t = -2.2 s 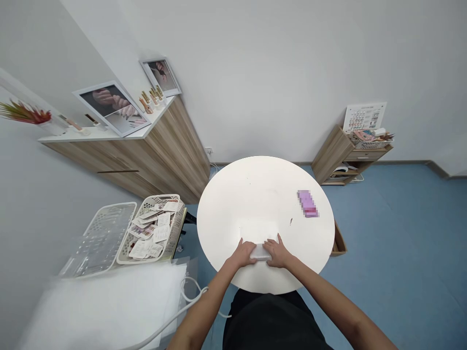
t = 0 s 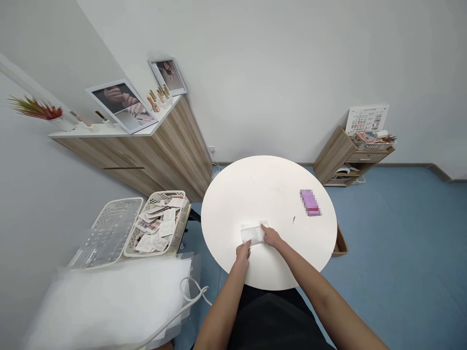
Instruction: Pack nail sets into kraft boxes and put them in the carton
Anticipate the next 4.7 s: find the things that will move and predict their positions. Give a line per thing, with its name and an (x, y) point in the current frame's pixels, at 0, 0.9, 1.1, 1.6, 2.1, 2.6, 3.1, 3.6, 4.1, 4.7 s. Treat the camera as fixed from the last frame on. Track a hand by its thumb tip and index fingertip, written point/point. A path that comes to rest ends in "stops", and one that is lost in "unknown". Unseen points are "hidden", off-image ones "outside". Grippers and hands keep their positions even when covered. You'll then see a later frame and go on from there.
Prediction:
nail set wrapped in white foam sheet: (253, 234) (263, 227) (263, 227) (262, 213) stops
left hand: (253, 239)/(251, 242) (262, 242)/(268, 235) (261, 239)/(268, 231) (260, 217)/(260, 207) (265, 232)/(263, 218) (183, 325)/(179, 313) outside outside outside outside
right hand: (266, 237)/(261, 224) (271, 241)/(265, 225) (275, 241)/(265, 229) (263, 213)/(266, 213) (266, 209)/(270, 206) (224, 238)/(223, 231) outside outside outside outside

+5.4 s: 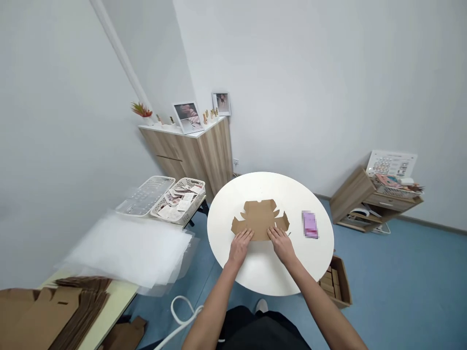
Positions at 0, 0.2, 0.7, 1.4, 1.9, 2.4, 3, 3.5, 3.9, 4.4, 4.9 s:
kraft folding mailer box: (260, 222) (264, 233) (261, 239) (260, 233) stops
left hand: (245, 240)/(253, 232) (248, 251)/(257, 245) (246, 258)/(252, 253) (257, 253)/(263, 254) (255, 254)/(263, 251) (260, 255)/(263, 232) (260, 256)/(262, 232) (258, 255)/(260, 232) stops
right hand: (275, 239)/(266, 230) (275, 255)/(267, 247) (265, 263)/(263, 259) (272, 236)/(271, 238) (275, 227)/(273, 228) (273, 232)/(272, 233) (274, 241)/(272, 243) (275, 248)/(276, 251) (273, 250)/(274, 251) (271, 252)/(272, 253) (285, 242)/(281, 249)

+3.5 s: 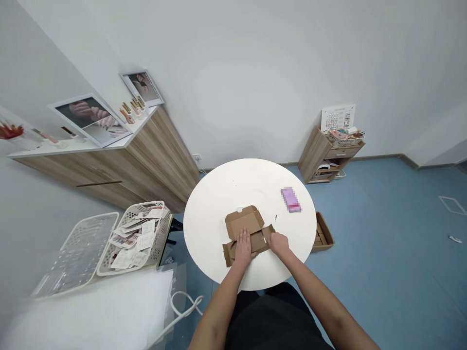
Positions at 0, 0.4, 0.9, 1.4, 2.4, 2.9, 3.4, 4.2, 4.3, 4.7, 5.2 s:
kraft folding mailer box: (248, 235) (249, 234) (249, 234) (249, 235) (246, 233) (259, 238) (269, 233) stops
left hand: (256, 252)/(250, 230) (256, 253)/(250, 229) (255, 260)/(250, 231) (255, 258)/(248, 231) (254, 261)/(248, 230) (263, 266)/(260, 233) (258, 246)/(254, 234) (251, 240)/(252, 238) (254, 239)/(255, 240) (248, 244)/(244, 241) (253, 242)/(255, 243)
right hand: (269, 239)/(271, 241) (268, 242)/(270, 242) (267, 245)/(268, 245) (277, 229)/(275, 237) (267, 239)/(265, 238) (269, 260)/(260, 233) (278, 253)/(272, 227) stops

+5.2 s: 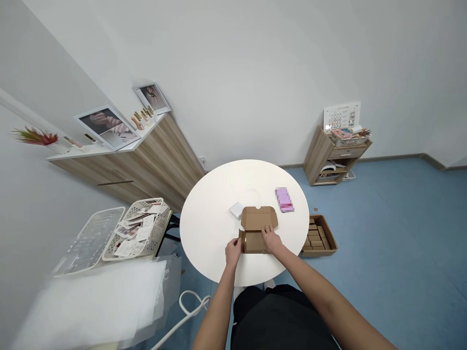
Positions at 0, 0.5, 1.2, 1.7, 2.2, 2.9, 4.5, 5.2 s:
nail set wrapped in white foam sheet: (236, 210) (236, 210) (236, 210) (236, 210) (230, 203) (225, 205) (235, 240) (235, 240)
kraft folding mailer box: (258, 231) (259, 232) (256, 237) (234, 240) (228, 231) (229, 229) stops
left hand: (240, 239)/(243, 241) (246, 242)/(245, 242) (257, 265)/(255, 239) (240, 264)/(232, 240) (233, 253)/(225, 230) (234, 251)/(226, 228) (213, 222)/(209, 219) (215, 222)/(216, 216)
right hand: (265, 253)/(261, 228) (265, 253)/(261, 228) (263, 263)/(258, 236) (246, 262)/(236, 238) (231, 205)/(234, 200) (224, 202)/(226, 198) (246, 210)/(249, 206) (245, 213)/(245, 210)

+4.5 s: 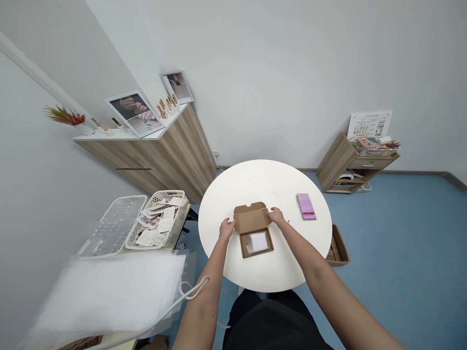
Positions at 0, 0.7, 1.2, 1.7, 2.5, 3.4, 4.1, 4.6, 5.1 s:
kraft folding mailer box: (254, 231) (255, 232) (258, 240) (258, 245) (256, 236) (255, 237) (255, 235) (257, 235) (345, 254)
left hand: (234, 221)/(230, 217) (239, 221)/(239, 216) (241, 243)/(244, 235) (245, 266)/(246, 245) (241, 244)/(243, 236) (243, 234)/(241, 238) (241, 241)/(242, 229) (244, 242)/(249, 227) (327, 256)/(334, 245)
right hand: (268, 212)/(270, 209) (269, 216)/(268, 213) (276, 234)/(268, 229) (280, 257)/(269, 240) (275, 242)/(267, 232) (267, 232)/(265, 231) (271, 238)/(265, 225) (268, 240)/(262, 229) (361, 265)/(355, 248)

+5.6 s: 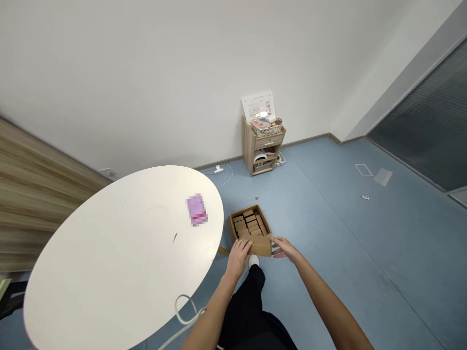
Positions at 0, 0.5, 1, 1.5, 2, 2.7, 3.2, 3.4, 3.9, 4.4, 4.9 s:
kraft folding mailer box: (258, 245) (249, 218) (242, 217) (242, 219) (242, 219) hidden hidden hidden hidden hidden hidden
left hand: (247, 253)/(254, 243) (245, 227)/(239, 221) (240, 226)/(234, 222) (246, 227)/(245, 221) (244, 233)/(246, 226) outside outside outside outside outside outside
right hand: (270, 237)/(270, 241) (257, 216)/(258, 216) (249, 219)/(248, 216) (254, 221)/(251, 218) (258, 220)/(254, 218) (118, 347)/(120, 345) outside outside outside outside outside

